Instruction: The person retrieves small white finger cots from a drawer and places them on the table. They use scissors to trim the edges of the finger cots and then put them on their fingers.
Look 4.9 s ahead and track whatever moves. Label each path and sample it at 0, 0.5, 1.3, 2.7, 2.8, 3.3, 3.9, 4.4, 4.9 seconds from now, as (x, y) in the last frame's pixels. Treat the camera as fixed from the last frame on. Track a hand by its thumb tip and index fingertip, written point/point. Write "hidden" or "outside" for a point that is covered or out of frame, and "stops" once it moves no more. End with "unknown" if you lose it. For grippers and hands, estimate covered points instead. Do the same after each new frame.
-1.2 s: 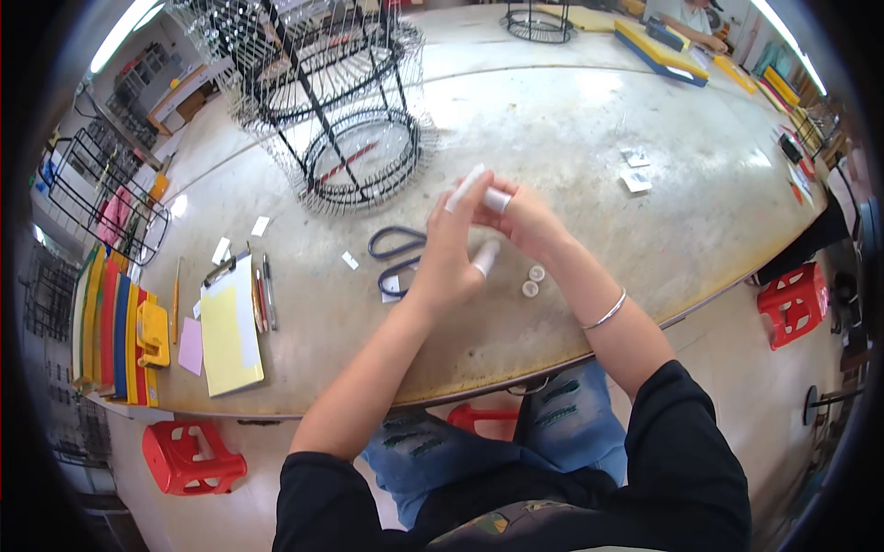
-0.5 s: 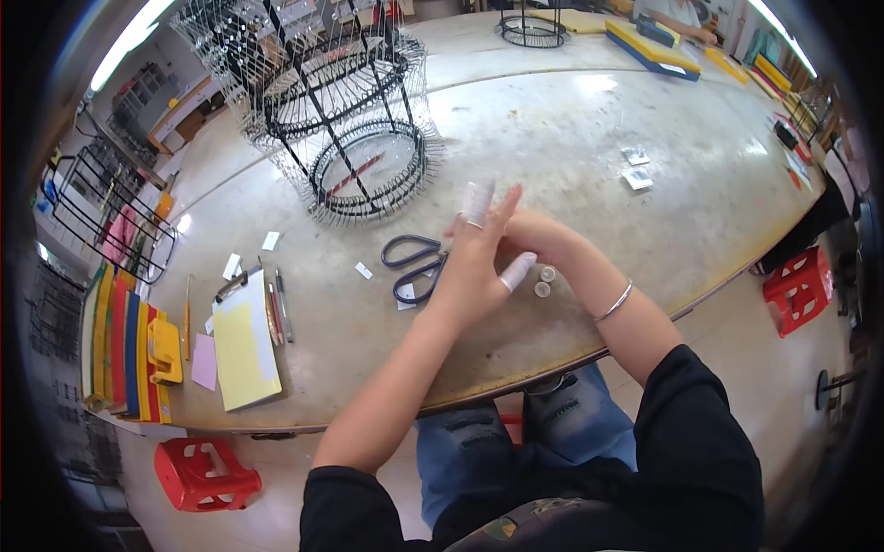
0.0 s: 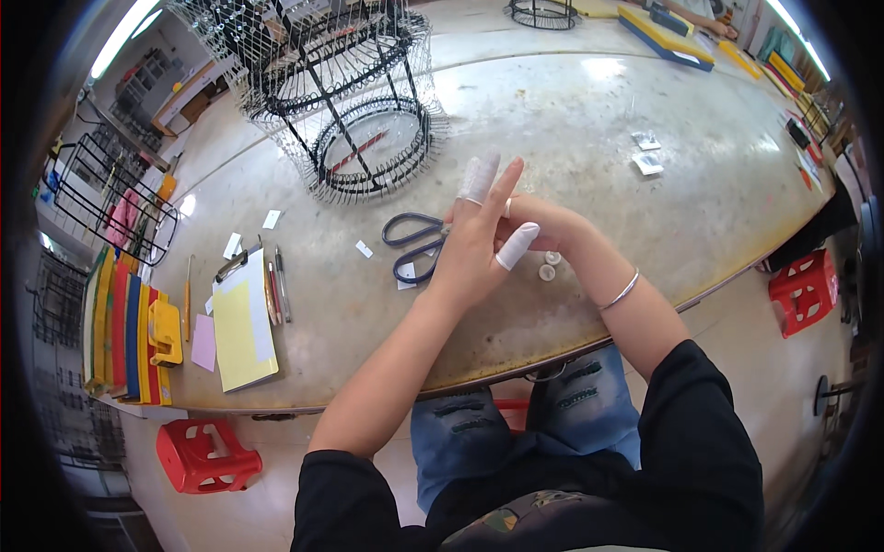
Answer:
white finger cot: (552, 257) (552, 257) (527, 207) (484, 180) (471, 191) (487, 178) hidden hidden hidden
left hand: (535, 230)/(519, 165) (541, 232)/(532, 171) (483, 206)/(487, 186) (482, 195)/(481, 173) (488, 202)/(487, 177) (484, 195)/(474, 165) (487, 196)/(480, 178) (476, 188)/(458, 164) (543, 277)/(543, 262)
right hand: (475, 205)/(459, 219) (489, 203)/(474, 216) (524, 206)/(524, 192) (491, 170)/(473, 184) (486, 174)/(466, 191) (499, 165)/(468, 178) (491, 175)/(462, 185) (515, 143)/(470, 138) (546, 118)/(509, 106)

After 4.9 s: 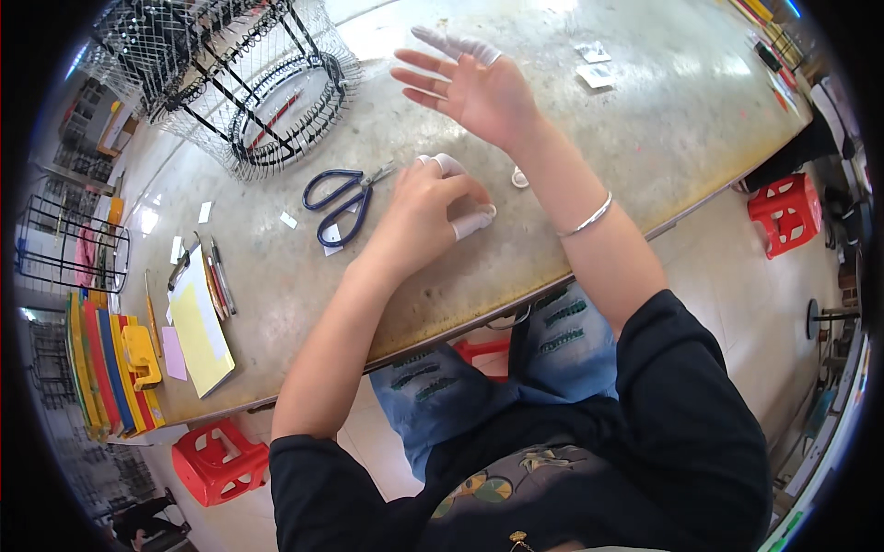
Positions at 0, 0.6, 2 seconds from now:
white finger cot: (490, 211) (389, 136) (389, 116)
left hand: (482, 215)/(478, 198) (394, 140)/(380, 135) (398, 118)/(397, 114)
right hand: (454, 36)/(413, 34) (388, 117)/(381, 104) (411, 101)/(396, 87)

